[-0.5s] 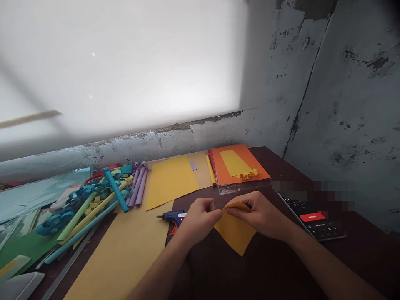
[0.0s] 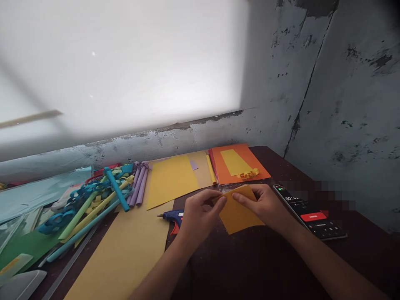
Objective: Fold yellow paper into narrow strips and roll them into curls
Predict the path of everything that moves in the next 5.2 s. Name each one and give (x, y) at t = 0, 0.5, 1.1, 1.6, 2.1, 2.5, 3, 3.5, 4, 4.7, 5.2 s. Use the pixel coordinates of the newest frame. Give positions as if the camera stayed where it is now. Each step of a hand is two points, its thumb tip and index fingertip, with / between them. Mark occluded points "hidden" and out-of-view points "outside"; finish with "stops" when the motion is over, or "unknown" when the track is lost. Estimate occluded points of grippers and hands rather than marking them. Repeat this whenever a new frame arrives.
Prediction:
creased yellow paper square: (239, 212) (236, 200) (234, 201) (235, 201) (234, 209) (235, 207) (231, 207) (237, 230) (237, 218) (230, 204) (231, 208)
left hand: (224, 198)/(225, 199) (231, 208)/(238, 205) (229, 208)/(234, 210) (229, 207)/(234, 206) (231, 207)/(236, 207) (231, 208)/(236, 210) (228, 205)/(233, 206) (228, 207)/(225, 209) (212, 208)/(205, 212) (223, 194)/(228, 196) (223, 195)/(224, 193)
right hand: (232, 196)/(231, 199) (238, 206)/(237, 202) (240, 199)/(241, 196) (245, 194)/(248, 194) (238, 203)/(237, 194) (243, 203)/(240, 197) (249, 190)/(249, 190) (228, 204)/(226, 208) (233, 194)/(231, 198) (237, 187)/(236, 188) (237, 190)/(236, 191)

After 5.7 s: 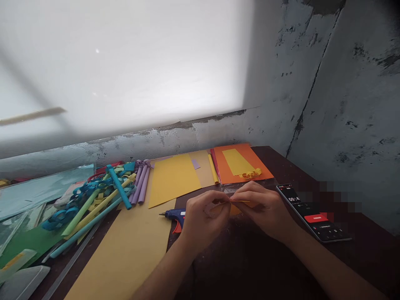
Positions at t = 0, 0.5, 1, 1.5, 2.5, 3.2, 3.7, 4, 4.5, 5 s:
creased yellow paper square: (234, 208) (233, 205) (237, 201) (238, 195) (234, 202) (236, 196) (237, 195) (236, 193) (237, 192) (243, 211)
left hand: (227, 204)/(232, 204) (219, 207)/(220, 209) (213, 204)/(212, 208) (228, 203)/(234, 201) (231, 208)/(233, 211) (228, 203)/(233, 205) (223, 192)/(218, 181) (224, 198)/(221, 184) (217, 191)/(213, 192) (236, 209)/(231, 194)
right hand: (235, 203)/(229, 202) (233, 206)/(227, 207) (237, 202)/(230, 200) (240, 197)/(234, 185) (247, 196)/(247, 197) (258, 187)/(256, 188) (242, 184)/(237, 182) (242, 183)/(241, 185) (249, 177)/(241, 175) (247, 178)/(250, 169)

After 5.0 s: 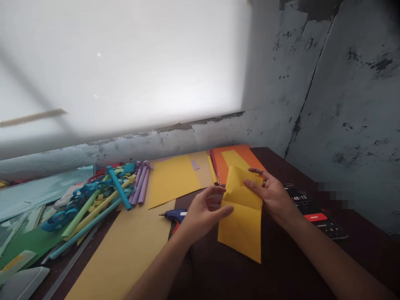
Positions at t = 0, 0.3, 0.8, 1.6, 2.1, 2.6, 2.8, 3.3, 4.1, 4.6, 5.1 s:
creased yellow paper square: (241, 211) (242, 215) (225, 195) (242, 201) (232, 189) (234, 193) (238, 200) (241, 197) (224, 204) (227, 205) (232, 199)
left hand: (235, 209)/(229, 194) (259, 232)/(241, 190) (203, 182)/(219, 184) (242, 213)/(226, 177) (208, 184)/(210, 182) (211, 184)/(211, 181) (215, 188)/(210, 183) (223, 188)/(234, 180) (220, 189)/(225, 180) (219, 191)/(217, 179) (216, 187)/(219, 188)
right hand: (245, 179)/(249, 170) (240, 186)/(240, 175) (247, 178)/(241, 172) (235, 192)/(239, 194) (248, 179)/(242, 177) (252, 178)/(243, 176) (250, 179)/(243, 178) (251, 188)/(239, 181) (245, 188)/(225, 184) (235, 190)/(234, 176) (237, 187)/(232, 185)

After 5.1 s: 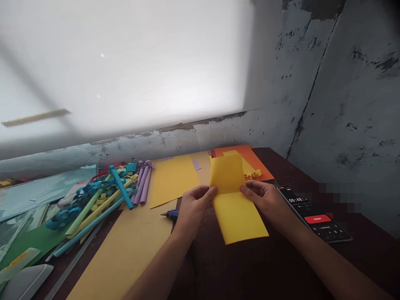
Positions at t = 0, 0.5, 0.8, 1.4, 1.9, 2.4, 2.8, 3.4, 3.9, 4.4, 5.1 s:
creased yellow paper square: (234, 199) (239, 191) (241, 187) (248, 180) (239, 200) (235, 209) (235, 217) (240, 204) (231, 194) (237, 205) (242, 204)
left hand: (218, 187)/(221, 188) (225, 192)/(227, 193) (228, 195)/(230, 199) (233, 202)/(233, 209) (221, 188)/(226, 192) (212, 184)/(216, 185) (207, 182)/(210, 183) (225, 195)/(222, 183) (224, 194)/(222, 189) (224, 191)/(226, 191) (228, 200)/(229, 207)
right hand: (240, 187)/(234, 185) (245, 181)/(242, 180) (248, 178)/(246, 176) (257, 172)/(257, 173) (242, 185)/(239, 182) (237, 195)/(233, 190) (235, 202)/(229, 197) (242, 185)/(244, 177) (240, 190)/(238, 183) (242, 186)/(243, 187) (244, 185)/(244, 187)

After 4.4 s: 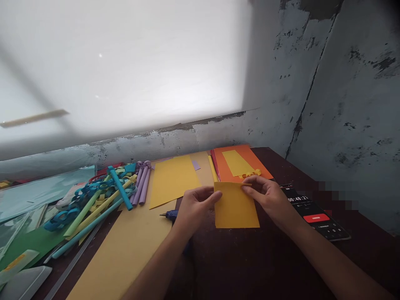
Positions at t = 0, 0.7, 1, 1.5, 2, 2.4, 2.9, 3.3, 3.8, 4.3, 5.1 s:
creased yellow paper square: (236, 205) (241, 203) (240, 231) (239, 235) (237, 226) (238, 214) (237, 199) (235, 200) (235, 201) (235, 218) (236, 231)
left hand: (223, 191)/(225, 191) (227, 200)/(229, 207) (230, 206)/(230, 208) (226, 213)/(218, 213) (223, 212)/(220, 213) (211, 204)/(207, 208) (228, 203)/(233, 204) (233, 208)/(238, 207) (232, 209)/(238, 209) (228, 197)/(228, 195) (229, 212)/(225, 213)
right hand: (241, 186)/(242, 187) (243, 185)/(243, 186) (233, 204)/(231, 207) (229, 212)/(226, 214) (230, 212)/(225, 212) (236, 200)/(232, 200) (238, 200)/(233, 193) (241, 204)/(238, 202) (247, 197)/(245, 196) (238, 194)/(236, 195) (230, 208)/(230, 216)

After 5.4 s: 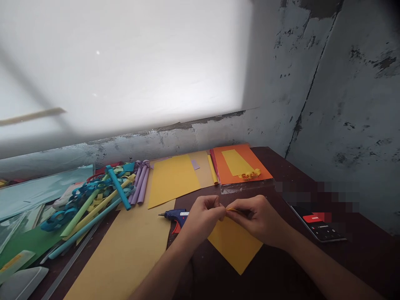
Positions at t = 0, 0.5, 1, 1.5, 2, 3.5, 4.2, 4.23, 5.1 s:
creased yellow paper square: (236, 238) (239, 234) (243, 212) (235, 200) (235, 203) (239, 219) (230, 201) (229, 201) (225, 184)
left hand: (223, 214)/(214, 216) (224, 212)/(217, 217) (221, 198)/(224, 196) (231, 208)/(237, 207) (232, 209)/(237, 212) (215, 207)/(209, 210) (216, 189)/(213, 193) (216, 189)/(213, 192) (219, 190)/(213, 177)
right hand: (228, 212)/(225, 219) (227, 215)/(221, 216) (238, 192)/(236, 194) (240, 206)/(232, 199) (243, 204)/(239, 196) (238, 198)/(234, 202) (237, 192)/(233, 180) (236, 193)/(232, 181) (242, 188)/(238, 188)

